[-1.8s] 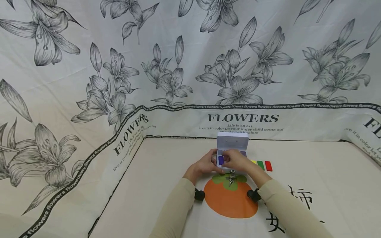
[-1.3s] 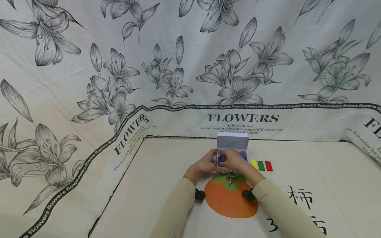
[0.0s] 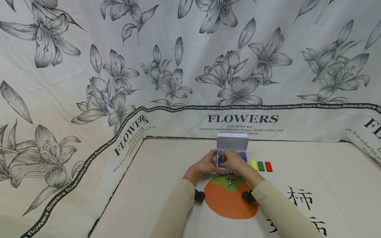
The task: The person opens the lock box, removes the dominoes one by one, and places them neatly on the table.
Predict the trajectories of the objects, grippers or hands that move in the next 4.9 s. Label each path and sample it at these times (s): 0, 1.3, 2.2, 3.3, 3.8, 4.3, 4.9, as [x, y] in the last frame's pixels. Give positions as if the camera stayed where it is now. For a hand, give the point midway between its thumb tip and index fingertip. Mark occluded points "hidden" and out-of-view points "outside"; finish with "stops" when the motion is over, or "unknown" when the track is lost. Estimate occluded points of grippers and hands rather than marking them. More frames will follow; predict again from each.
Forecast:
purple domino: [220, 161] [229, 159] [244, 158] [265, 159] [272, 160] [275, 162] [277, 165]
right hand: [224, 163] [233, 160] [247, 160] [268, 161] [276, 162] [279, 163] [280, 165]

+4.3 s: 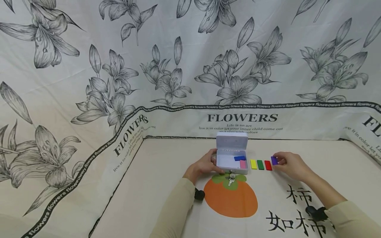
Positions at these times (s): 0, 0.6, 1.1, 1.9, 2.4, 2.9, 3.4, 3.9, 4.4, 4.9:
right hand: [278, 162] [280, 164] [279, 165] [279, 166] [281, 166] [280, 163] [263, 162] [248, 161] [245, 163] [248, 164]

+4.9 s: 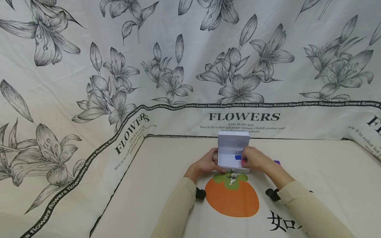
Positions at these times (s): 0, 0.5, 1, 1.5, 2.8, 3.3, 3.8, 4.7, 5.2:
pink domino: [243, 163] [239, 162] [235, 161] [229, 161] [227, 157] [230, 156] [238, 158] [254, 161] [265, 162]
right hand: [250, 164] [243, 164] [240, 164] [234, 163] [232, 157] [234, 157] [242, 158] [257, 163] [268, 164]

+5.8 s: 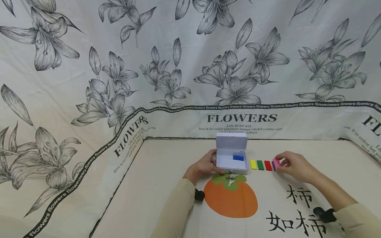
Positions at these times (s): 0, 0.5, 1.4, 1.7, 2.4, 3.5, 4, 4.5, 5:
right hand: [279, 164] [285, 164] [287, 164] [286, 165] [286, 165] [285, 164] [270, 163] [256, 163] [243, 161]

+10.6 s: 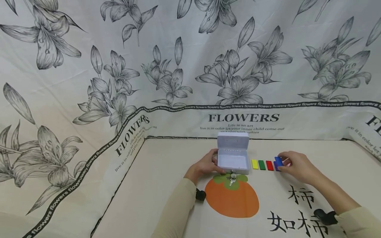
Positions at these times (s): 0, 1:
blue domino: [279, 161] [294, 166]
right hand: [282, 163] [299, 166]

